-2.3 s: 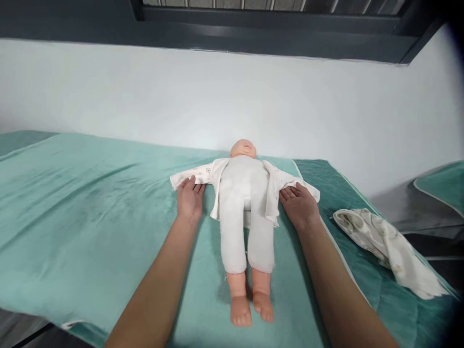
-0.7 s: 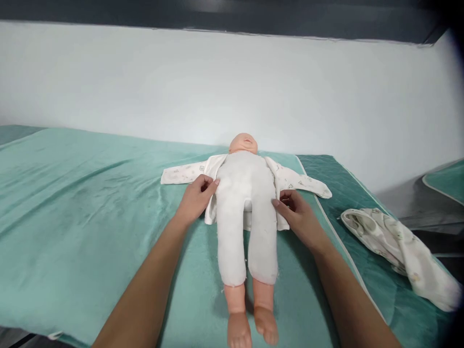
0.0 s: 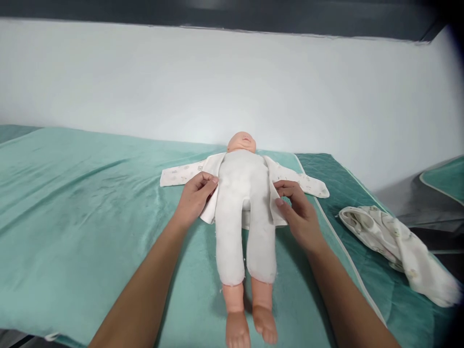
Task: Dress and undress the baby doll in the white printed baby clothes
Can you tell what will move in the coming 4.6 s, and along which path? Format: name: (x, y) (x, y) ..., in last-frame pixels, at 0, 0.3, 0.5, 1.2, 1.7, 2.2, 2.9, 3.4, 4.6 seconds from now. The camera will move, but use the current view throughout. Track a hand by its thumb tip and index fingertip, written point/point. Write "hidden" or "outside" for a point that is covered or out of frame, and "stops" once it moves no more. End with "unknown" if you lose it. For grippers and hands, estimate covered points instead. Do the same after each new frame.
white printed baby shirt: (212, 173) (210, 177) (208, 180) (207, 183) (208, 185) (212, 184) (201, 195) stops
white printed baby pants: (395, 245) (395, 245) (395, 245) (395, 245) (395, 245) (395, 245) (403, 279) hidden hidden
left hand: (217, 179)/(216, 186) (206, 189)/(208, 192) (199, 215)/(200, 211) (198, 220)/(198, 223) (204, 222)/(203, 223) (201, 220)/(195, 218) (220, 258)/(222, 240) unknown
right hand: (277, 199)/(275, 199) (284, 212)/(276, 194) (288, 229)/(291, 204) (285, 229)/(284, 213) (291, 229)/(291, 220) (301, 243)/(295, 221) outside/(403, 280) unknown

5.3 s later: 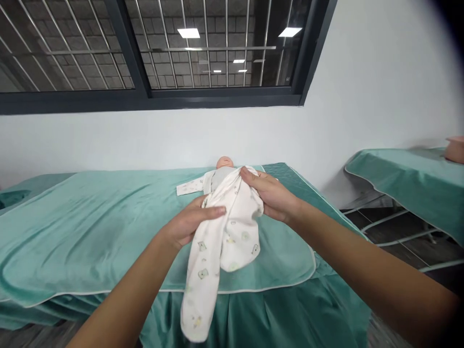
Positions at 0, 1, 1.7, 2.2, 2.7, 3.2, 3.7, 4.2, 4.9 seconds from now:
white printed baby pants: (226, 227) (228, 225) (244, 252) (237, 235) (240, 226) (234, 212) (227, 208) (231, 209) (232, 210)
left hand: (225, 210)/(234, 201) (225, 199)/(233, 198) (242, 229)/(241, 230) (244, 223)/(245, 218) (239, 223)/(245, 208) (230, 190)/(234, 185) (223, 191)/(225, 191) (225, 194)/(222, 197) (230, 200)/(229, 197)
right hand: (240, 171)/(229, 184) (239, 197)/(231, 196) (247, 233)/(243, 229) (252, 214)/(247, 213) (256, 209)/(249, 208) (252, 196)/(251, 195) (225, 195)/(230, 195) (230, 187)/(234, 191) (233, 186)/(231, 187)

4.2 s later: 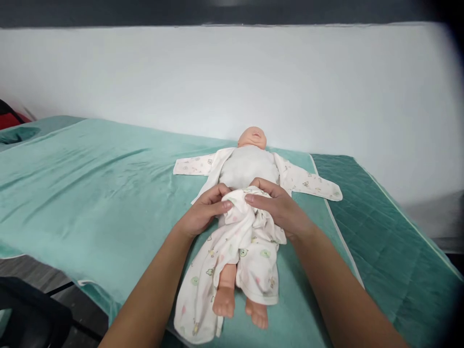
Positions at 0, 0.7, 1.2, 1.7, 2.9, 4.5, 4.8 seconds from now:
white printed baby pants: (237, 242) (238, 243) (237, 240) (235, 240) (234, 241) (263, 306) (263, 321)
left hand: (233, 203)/(228, 204) (240, 217)/(241, 206) (230, 201)/(233, 197) (221, 194)/(224, 192) (226, 200)/(225, 201) (247, 303)/(231, 310) (237, 342)/outside
right hand: (246, 195)/(253, 201) (254, 193)/(248, 191) (239, 210)/(233, 202) (244, 208)/(236, 197) (241, 230)/(230, 216) (247, 250)/(240, 248) (251, 272)/(240, 263)

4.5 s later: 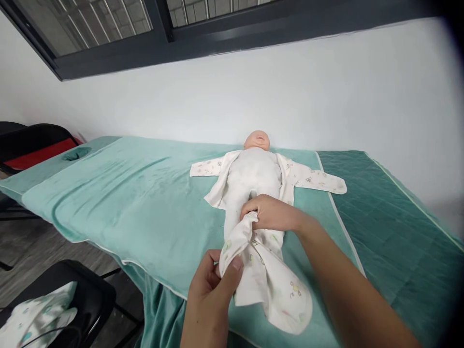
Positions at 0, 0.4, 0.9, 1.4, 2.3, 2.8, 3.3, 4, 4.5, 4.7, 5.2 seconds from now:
white printed baby pants: (259, 266) (258, 276) (255, 279) (255, 275) (236, 241) (241, 251) (243, 252) (243, 244) (239, 238) (241, 241) (244, 244)
left hand: (242, 254)/(234, 265) (235, 276)/(229, 289) (221, 278)/(220, 289) (221, 262)/(219, 281) (218, 203)/(219, 210) (217, 242)/(215, 240) (232, 244)/(228, 243) (221, 220)/(217, 232) (222, 205)/(219, 211) (221, 212)/(220, 216) (219, 285)/(220, 260)
right hand: (249, 229)/(244, 229) (252, 245)/(244, 239) (246, 249)/(246, 244) unknown

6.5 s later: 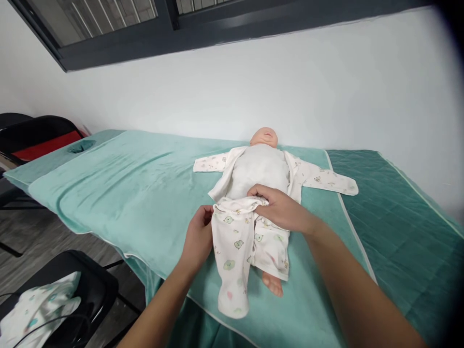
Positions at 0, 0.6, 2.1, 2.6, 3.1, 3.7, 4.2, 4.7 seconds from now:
white printed baby pants: (247, 242) (246, 249) (249, 236) (249, 236) (249, 233) (248, 231) (251, 236) (251, 235)
left hand: (224, 218)/(222, 212) (225, 244)/(223, 253) (214, 226)/(210, 223) (222, 251)/(221, 242) (222, 251)/(223, 237) (231, 271)/(228, 256) (229, 272)/(230, 258) (201, 256)/(202, 246)
right hand: (257, 207)/(250, 205) (247, 231)/(244, 214) (255, 216)/(259, 216) (254, 216)/(257, 216) (248, 210)/(257, 211) (245, 212)/(249, 209) (254, 196)/(247, 205) (254, 206)/(251, 201)

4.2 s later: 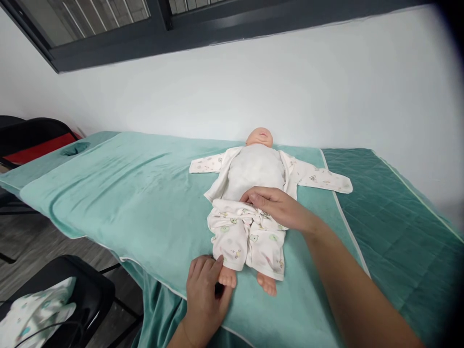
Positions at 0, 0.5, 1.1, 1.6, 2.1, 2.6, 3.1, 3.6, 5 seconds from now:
white printed baby shirt: (223, 172) (223, 172) (221, 172) (215, 173) (214, 172) (218, 168) (217, 166) (217, 165) (213, 168)
left hand: (225, 274)/(226, 259) (197, 259)/(198, 248) (213, 175)/(213, 178) (202, 166)/(199, 169) (194, 180)/(193, 170) (215, 179)/(218, 177) (221, 180)/(222, 186) (220, 178)/(223, 184) (226, 212)/(230, 209)
right hand: (248, 197)/(242, 206) (248, 207)/(245, 202) (261, 182)/(259, 183) (288, 176)/(292, 185) (285, 176)/(287, 186) (283, 180)/(282, 180) (291, 173)/(296, 172) (302, 184)/(307, 175) (266, 210)/(269, 210)

